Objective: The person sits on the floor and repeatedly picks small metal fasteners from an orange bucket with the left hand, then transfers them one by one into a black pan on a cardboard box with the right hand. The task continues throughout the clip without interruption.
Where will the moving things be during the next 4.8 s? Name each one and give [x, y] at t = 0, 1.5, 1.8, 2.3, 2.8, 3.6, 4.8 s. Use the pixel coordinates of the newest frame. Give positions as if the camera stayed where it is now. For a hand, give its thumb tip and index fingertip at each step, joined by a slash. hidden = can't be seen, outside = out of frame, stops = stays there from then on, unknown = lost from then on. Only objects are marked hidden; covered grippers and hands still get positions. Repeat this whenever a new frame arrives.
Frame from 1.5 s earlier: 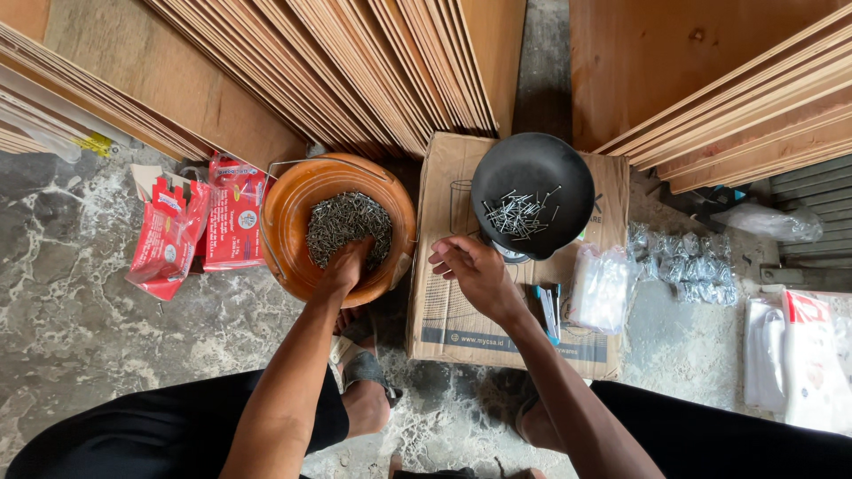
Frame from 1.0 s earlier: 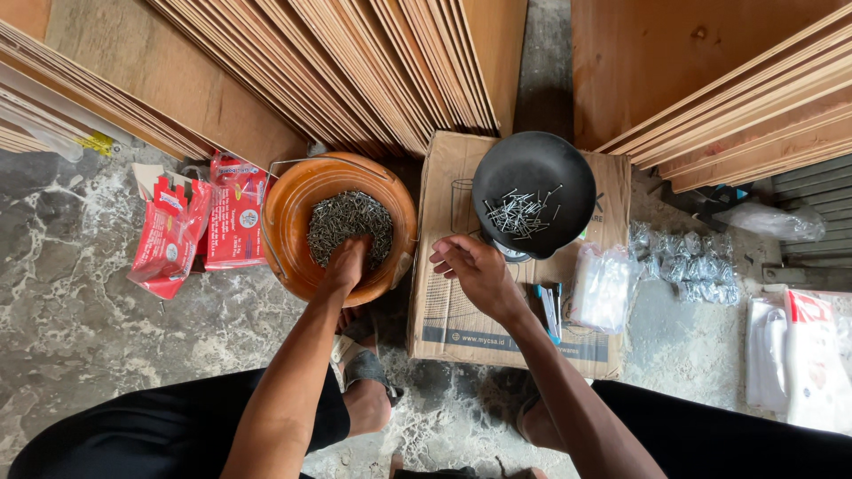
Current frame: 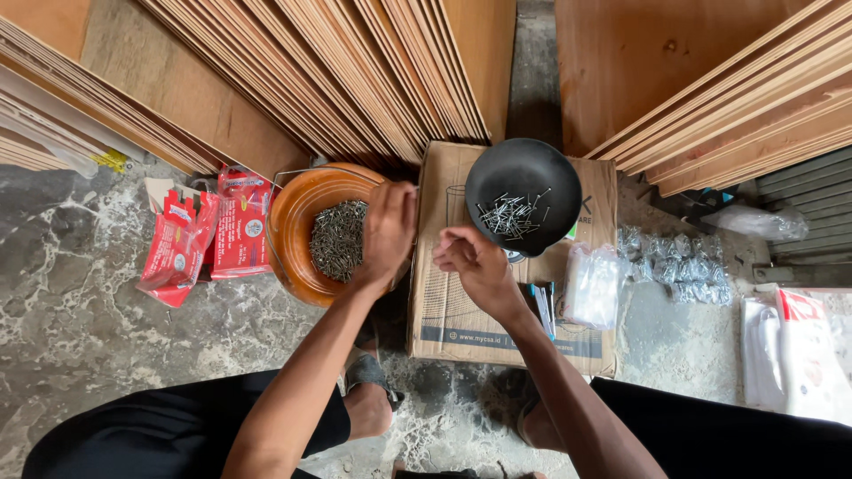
left hand: [406, 197]/[417, 194] [362, 267]/[368, 258] [364, 265]/[369, 257] [372, 258]/[364, 248] [367, 265]/[374, 255] [360, 266]/[364, 265] [361, 264]/[361, 260]
right hand: [442, 246]/[438, 236] [435, 247]/[429, 242] [444, 243]/[438, 239] [442, 250]/[436, 247] [442, 249]/[436, 245] [442, 250]/[436, 246] [449, 260]/[440, 253]

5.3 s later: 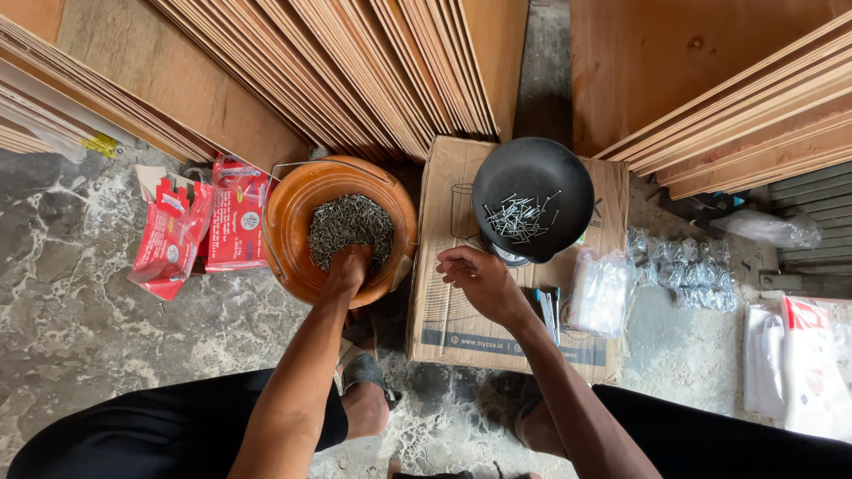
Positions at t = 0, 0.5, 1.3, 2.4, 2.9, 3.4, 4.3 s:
left hand: [365, 270]/[367, 272] [363, 268]/[366, 268] [448, 224]/[455, 218] [356, 262]/[369, 250] [364, 268]/[367, 266] [370, 265]/[374, 269] [362, 266]/[369, 257]
right hand: [449, 268]/[438, 260] [448, 270]/[437, 260] [478, 224]/[450, 231] [475, 229]/[463, 226] [439, 262]/[431, 259] stops

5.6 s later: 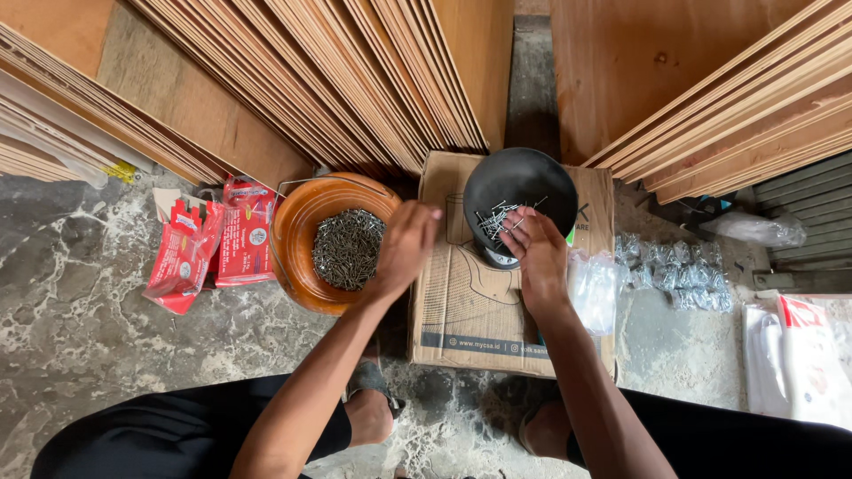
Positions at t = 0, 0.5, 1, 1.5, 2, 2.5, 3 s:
small bunch of metal nails: hidden hidden hidden hidden hidden [360, 252] [417, 206]
left hand: [436, 217]/[438, 216] [363, 268]/[372, 257] [361, 280]/[363, 273] [364, 280]/[372, 276] [373, 269]/[379, 277] [359, 288]/[369, 270] [425, 201]/[425, 199]
right hand: [530, 214]/[519, 209] [475, 232]/[467, 220] [439, 267]/[427, 258] [438, 269]/[428, 264] [440, 270]/[430, 265] [441, 271]/[431, 264] [459, 265]/[447, 254]

